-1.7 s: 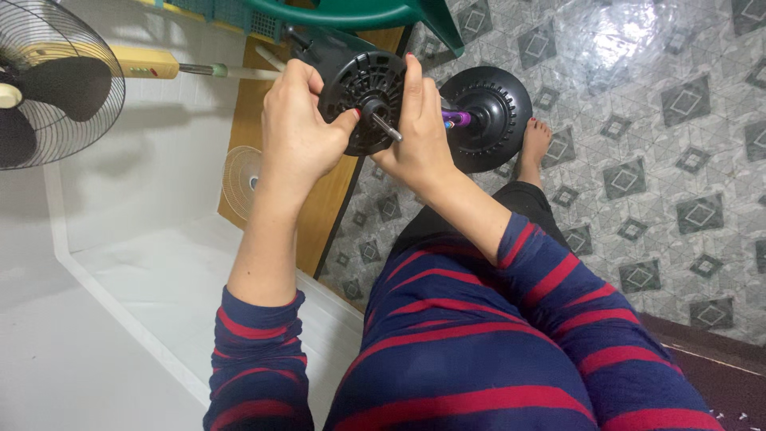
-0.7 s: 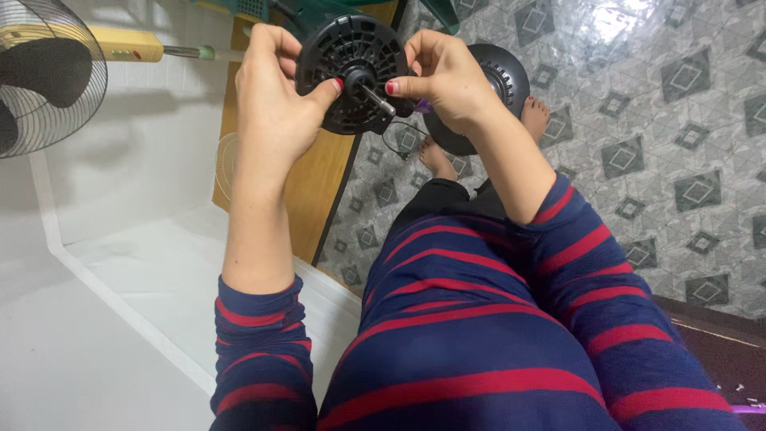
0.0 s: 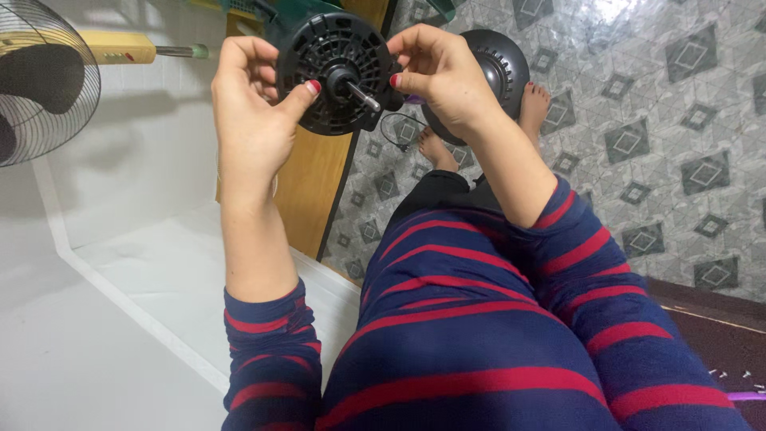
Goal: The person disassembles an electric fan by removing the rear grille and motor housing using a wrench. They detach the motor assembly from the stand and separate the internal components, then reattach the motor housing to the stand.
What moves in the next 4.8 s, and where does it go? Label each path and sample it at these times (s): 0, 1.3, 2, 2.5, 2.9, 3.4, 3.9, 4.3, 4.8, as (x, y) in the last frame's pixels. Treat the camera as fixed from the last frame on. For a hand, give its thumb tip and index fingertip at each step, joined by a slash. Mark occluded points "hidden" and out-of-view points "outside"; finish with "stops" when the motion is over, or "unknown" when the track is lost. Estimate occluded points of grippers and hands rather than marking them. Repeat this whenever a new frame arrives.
black and purple stand fan with bare motor head: (335, 71) (340, 60) (334, 65) (318, 83) (337, 84) (356, 60) (359, 57) (365, 53) (402, 53)
left hand: (319, 85)/(280, 54) (312, 83)/(279, 49) (322, 98)/(287, 65) (280, 135)/(251, 106) (280, 85)/(291, 55) (311, 101)/(312, 75) (293, 97)/(301, 78) (358, 113)/(341, 70) (446, 102)/(439, 88)
right hand: (393, 85)/(388, 54) (397, 116)/(403, 56) (343, 148)/(365, 15) (335, 150)/(357, 39) (351, 145)/(392, 29) (385, 125)/(435, 17) (411, 108)/(451, 22) (379, 117)/(420, 6) (364, 133)/(389, 15)

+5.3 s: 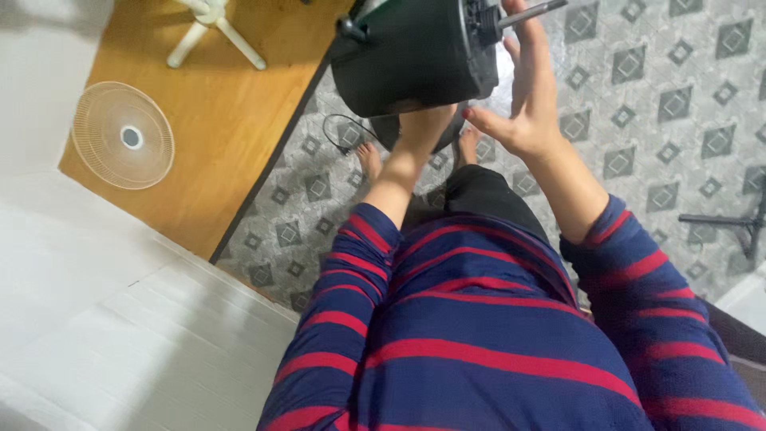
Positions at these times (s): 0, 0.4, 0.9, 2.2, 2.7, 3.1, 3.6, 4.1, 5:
black and purple stand fan with bare motor head: (413, 54) (456, 40) outside outside outside outside outside outside outside
left hand: (450, 85)/(446, 75) (473, 80)/(466, 64) (568, 37)/(566, 4) outside (630, 5)/outside (632, 16)/outside (610, 47)/(606, 14) (569, 42)/(575, 2) (436, 54)/(440, 25)
right hand: (465, 115)/(523, 11) (472, 105)/(587, 28) (515, 39)/outside outside unknown

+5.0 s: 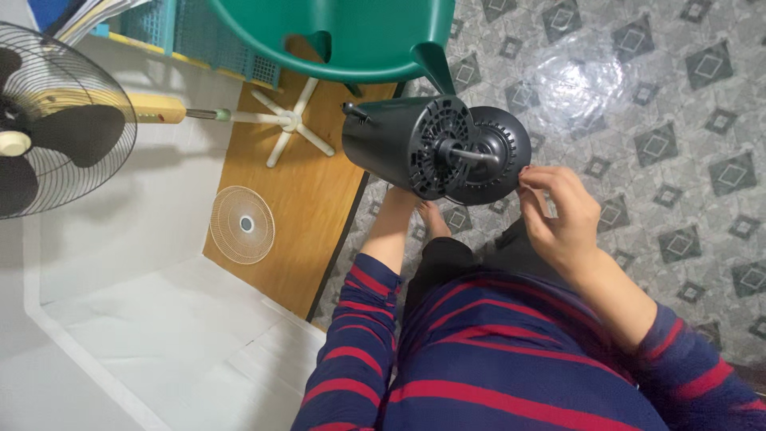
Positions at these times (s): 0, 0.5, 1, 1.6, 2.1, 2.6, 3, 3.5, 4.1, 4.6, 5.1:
black and purple stand fan with bare motor head: (407, 144) (418, 145) (411, 144) (374, 161) (364, 158) (371, 151) (374, 150) (401, 147) (413, 139) (424, 142) (420, 141)
left hand: (444, 163)/(445, 139) (442, 166)/(443, 138) (385, 183)/(368, 159) (352, 131)/(388, 127) (353, 121)/(373, 116) (356, 116)/(380, 112) (361, 115)/(386, 111) (342, 157)/(333, 142) (427, 185)/(389, 172) (432, 177)/(399, 178) (429, 177)/(396, 180)
right hand: (526, 189)/(528, 178) (553, 169)/(550, 163) (471, 184)/(475, 99) (401, 222)/(380, 171) (367, 183)/(383, 172) (387, 176)/(400, 174) (379, 178)/(394, 176) (484, 153)/(474, 105) (442, 185)/(466, 141) (427, 192)/(476, 121) (428, 189)/(479, 131)

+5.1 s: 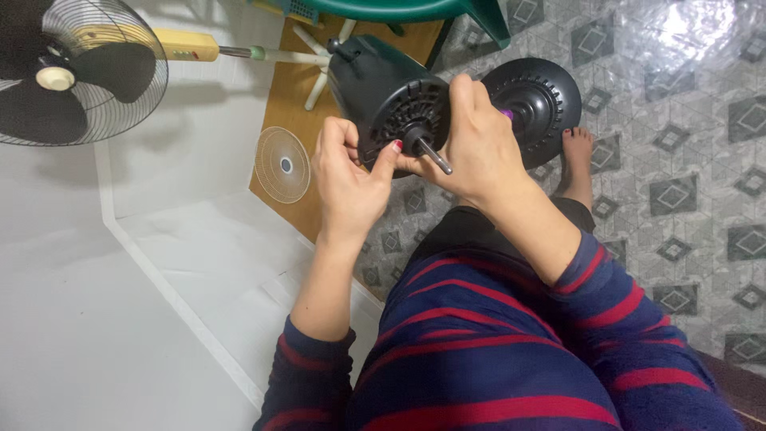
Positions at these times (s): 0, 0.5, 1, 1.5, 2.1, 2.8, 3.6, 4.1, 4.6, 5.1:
black and purple stand fan with bare motor head: (389, 102) (400, 102) (406, 109) (391, 99) (390, 103) (386, 101) (394, 104) (398, 99) (381, 119) (391, 122)
left hand: (397, 142)/(356, 144) (404, 125)/(378, 89) (414, 99)/(380, 76) (341, 83)/(385, 71) (351, 84)/(380, 72) (343, 81)/(378, 65) (345, 82)/(377, 65) (346, 79)/(381, 65) (344, 82)/(379, 68) (358, 81)/(385, 71)
right hand: (397, 155)/(455, 91) (410, 159)/(454, 87) (376, 179)/(452, 70) (374, 175)/(451, 78) (402, 154)/(439, 76) (398, 171)/(451, 76) (427, 143)/(423, 105) (436, 139)/(437, 95) (371, 111)/(406, 75) (383, 84)/(421, 78)

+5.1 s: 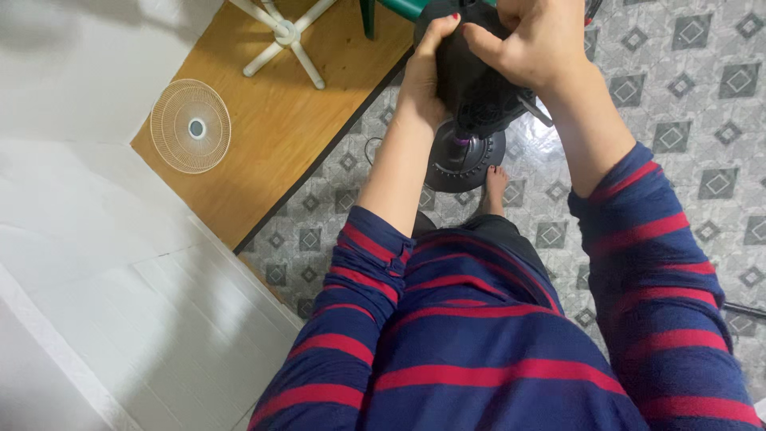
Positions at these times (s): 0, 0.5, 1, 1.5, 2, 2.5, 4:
black and purple stand fan with bare motor head: (473, 74) (501, 58) (530, 68) (533, 63) (539, 66) (544, 66) (551, 71)
left hand: (450, 20)/(471, 23) (458, 41)/(460, 1) (502, 92)/(574, 25) (513, 96)/(577, 20) (523, 98)/(582, 25) (519, 84)/(580, 31) (540, 88)/(593, 38)
right hand: (478, 33)/(519, 40) (546, 105)/(601, 28) (477, 152)/(601, 53) (489, 130)/(600, 43) (493, 133)/(599, 50) (487, 142)/(604, 45) (491, 151)/(611, 54)

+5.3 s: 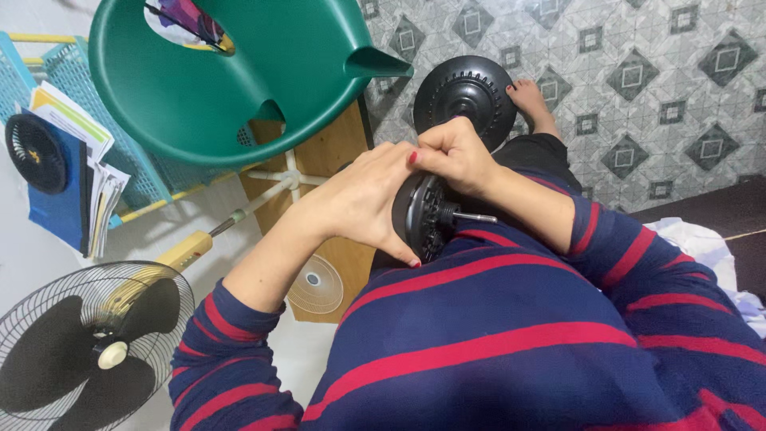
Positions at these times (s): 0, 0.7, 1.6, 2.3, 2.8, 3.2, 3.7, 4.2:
black and purple stand fan with bare motor head: (416, 215) (411, 210) (412, 204) (391, 203) (388, 180) (390, 182) (386, 170) (393, 165)
left hand: (411, 263)/(425, 168) (400, 258)/(429, 163) (402, 246)/(426, 150) (307, 227)/(301, 163) (328, 194)/(353, 159) (330, 195)/(351, 157) (319, 194)/(344, 155) (327, 189)/(354, 150)
right hand: (413, 157)/(444, 169) (460, 258)/(447, 145) (444, 236)/(442, 157) (437, 228)/(443, 150) (442, 219)/(431, 136) (433, 211)/(436, 147) (470, 197)/(460, 192) (443, 187)/(443, 189)

